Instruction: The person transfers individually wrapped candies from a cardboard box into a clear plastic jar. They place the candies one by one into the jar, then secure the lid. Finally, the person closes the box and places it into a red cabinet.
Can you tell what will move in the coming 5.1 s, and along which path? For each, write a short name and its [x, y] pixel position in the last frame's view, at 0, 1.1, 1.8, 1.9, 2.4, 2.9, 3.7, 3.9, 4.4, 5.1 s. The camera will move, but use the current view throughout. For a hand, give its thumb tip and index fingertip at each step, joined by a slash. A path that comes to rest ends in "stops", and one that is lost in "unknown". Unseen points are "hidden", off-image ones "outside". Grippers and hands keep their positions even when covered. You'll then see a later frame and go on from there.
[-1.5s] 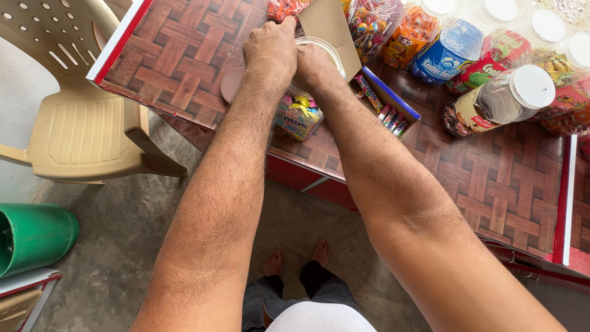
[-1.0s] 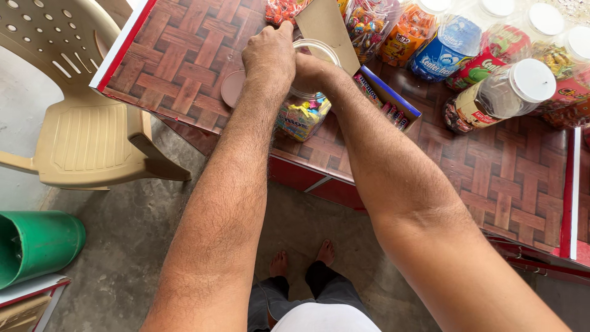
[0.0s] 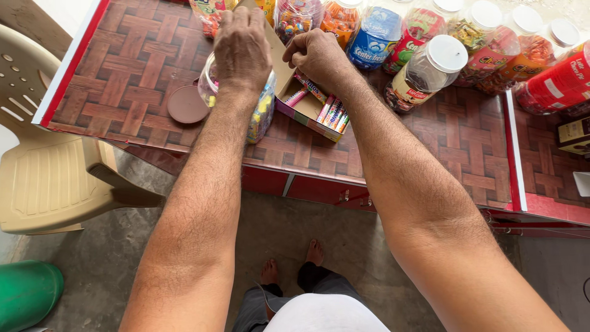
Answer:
large bunch of candy rolls: [334, 114] [327, 129] [324, 127] [325, 127] [329, 102] [305, 65] [214, 52] [214, 56] [214, 67] [241, 75]
left hand: [259, 34]/[255, 20] [326, 130]/[313, 100] [327, 133]/[315, 123] [326, 133]/[314, 124] [331, 116]/[320, 97] [306, 87]/[295, 54] [237, 78]/[214, 27] [232, 74]/[222, 35] [224, 72]/[222, 46] [218, 63]/[212, 47]
right hand: [295, 55]/[287, 58] [319, 109]/[321, 111] [322, 107]/[323, 98] [322, 107]/[322, 99] [321, 88]/[340, 78] [298, 49]/[299, 46] [218, 55]/[208, 30] [224, 58]/[227, 39] [223, 65]/[236, 56] [226, 59]/[227, 58]

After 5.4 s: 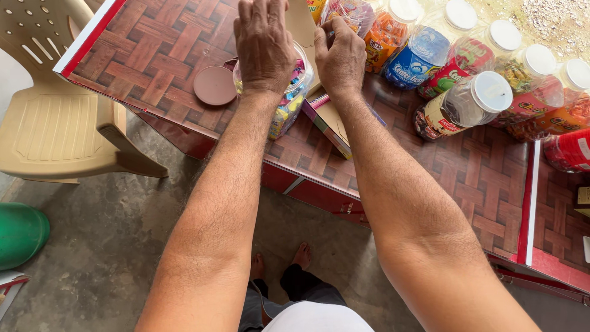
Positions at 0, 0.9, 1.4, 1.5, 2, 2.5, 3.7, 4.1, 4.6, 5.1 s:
colorful cardboard Mentos box: [339, 122] [339, 122] [346, 114] [353, 107] stops
small bunch of candy rolls: hidden [324, 90] [340, 77] [347, 62] [292, 24] [266, 66] [270, 60] [262, 66] [253, 73] [245, 80]
left hand: [281, 27]/outside [320, 115]/[319, 97] [335, 85]/[327, 74] [340, 72]/[331, 61] [289, 35]/[288, 17] [262, 68]/[264, 45] [261, 64]/[263, 54] [255, 55]/[253, 32] [220, 63]/[218, 46] [231, 110]/[229, 84]
right hand: [319, 30]/[324, 35] [329, 114]/[330, 98] [340, 85]/[357, 58] [344, 72]/[367, 41] [290, 20]/outside [267, 77]/[262, 61] [262, 74]/[260, 62] [265, 69]/[259, 42] [227, 68]/[223, 58] [222, 90]/[227, 82]

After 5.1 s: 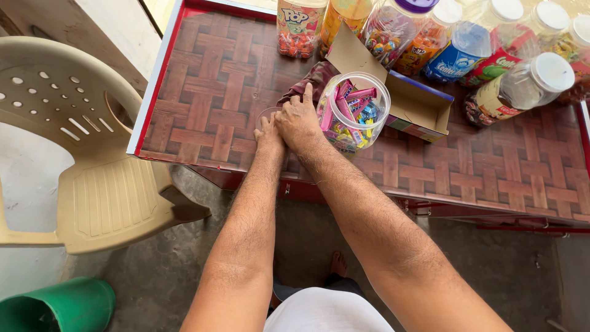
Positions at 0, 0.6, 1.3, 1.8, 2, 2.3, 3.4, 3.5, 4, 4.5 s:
clear plastic Mentos candy jar: [352, 114] [352, 114] [352, 114] [352, 114] [352, 114] [352, 114] [342, 137] stops
round brown jar lid: [267, 120] [267, 120] [266, 110] [269, 93] [282, 38] [353, 52] [348, 92] [348, 95] [353, 93] [352, 98]
left hand: [290, 140]/[283, 116] [282, 138]/[278, 122] [281, 136]/[279, 99] [280, 111]/[256, 79] [303, 49]/[306, 32] [362, 66]/[347, 32] [365, 135]/[332, 61] [365, 135]/[332, 60] [359, 141]/[334, 60] [360, 142]/[336, 65]
right hand: [287, 125]/[288, 116] [283, 128]/[283, 116] [279, 125]/[278, 110] [278, 109]/[277, 86] [270, 46]/[293, 12] [354, 42]/[372, 33] [327, 119]/[347, 71] [324, 110]/[359, 74] [331, 111]/[358, 70] [334, 113]/[362, 71]

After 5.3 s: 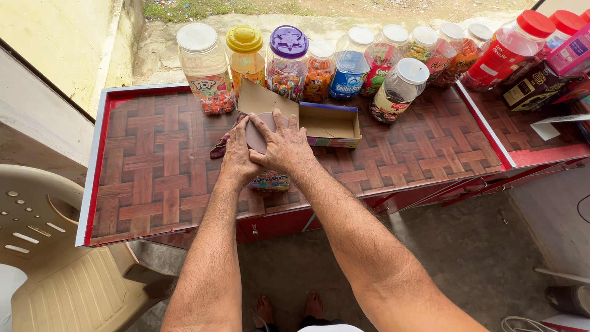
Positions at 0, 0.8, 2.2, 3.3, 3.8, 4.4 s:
clear plastic Mentos candy jar: [271, 168] [270, 168] [260, 171] [159, 158] [160, 142] [137, 125]
round brown jar lid: [264, 133] [262, 132] [252, 135] [158, 124] [151, 109] [127, 94]
left hand: [278, 166]/[245, 115] [278, 167]/[244, 119] [274, 167]/[236, 124] [178, 156]/[137, 115] [169, 125]/[127, 109] [118, 107]/[94, 98]
right hand: [250, 156]/[252, 115] [247, 155]/[250, 112] [238, 156]/[245, 113] [164, 150]/[161, 105] [173, 137]/[143, 101] [155, 125]/[135, 91]

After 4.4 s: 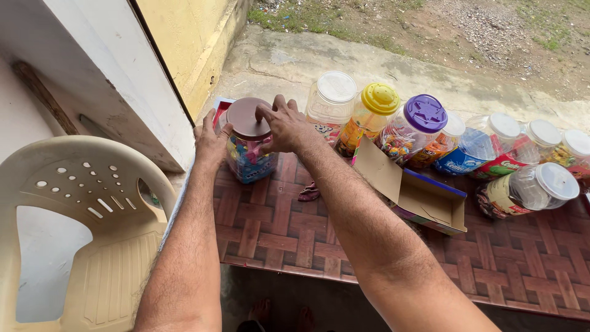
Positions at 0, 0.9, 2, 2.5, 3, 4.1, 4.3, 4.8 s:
clear plastic Mentos candy jar: [251, 152] [283, 136] [282, 129] [284, 123] [273, 131] stops
round brown jar lid: [250, 117] [288, 103] [289, 93] [288, 92] [276, 88] hidden hidden hidden
left hand: [232, 121]/[215, 104] [282, 109]/[271, 95] [273, 99]/[255, 118] [266, 108]/[256, 122] [336, 147]/[346, 157] [414, 211]/[403, 185] [417, 209]/[401, 179] [418, 201]/[389, 175]
right hand: [263, 154]/[257, 116] [280, 141]/[280, 90] [288, 118]/[285, 86] [285, 143]/[288, 99] [341, 175]/[345, 145] [437, 224]/[472, 215] [440, 218]/[466, 215] [458, 209]/[469, 207]

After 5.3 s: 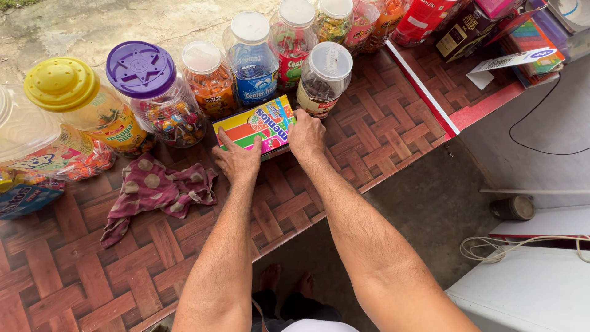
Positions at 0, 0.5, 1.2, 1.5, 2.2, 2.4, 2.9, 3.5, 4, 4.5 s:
colorful cardboard Mentos box: [255, 129] [256, 131] [261, 136] [258, 143] [313, 148] [347, 142] [432, 123] [420, 77] [423, 62] [462, 49]
left hand: [259, 140]/[217, 128] [263, 150]/[219, 128] [254, 143]/[214, 136] [235, 142]/[219, 144] [280, 144]/[261, 144] [317, 138]/[284, 133] [389, 122]/[355, 117] [379, 79]/[357, 80] [393, 60]/[368, 55] [422, 53]/[391, 37]
right hand: [290, 125]/[296, 116] [268, 150]/[287, 117] [265, 155]/[290, 130] [267, 153]/[292, 130] [319, 154]/[337, 127] [347, 160]/[361, 129] [405, 155]/[408, 131] [403, 113]/[411, 86] [408, 74]/[431, 59] [422, 80]/[427, 39]

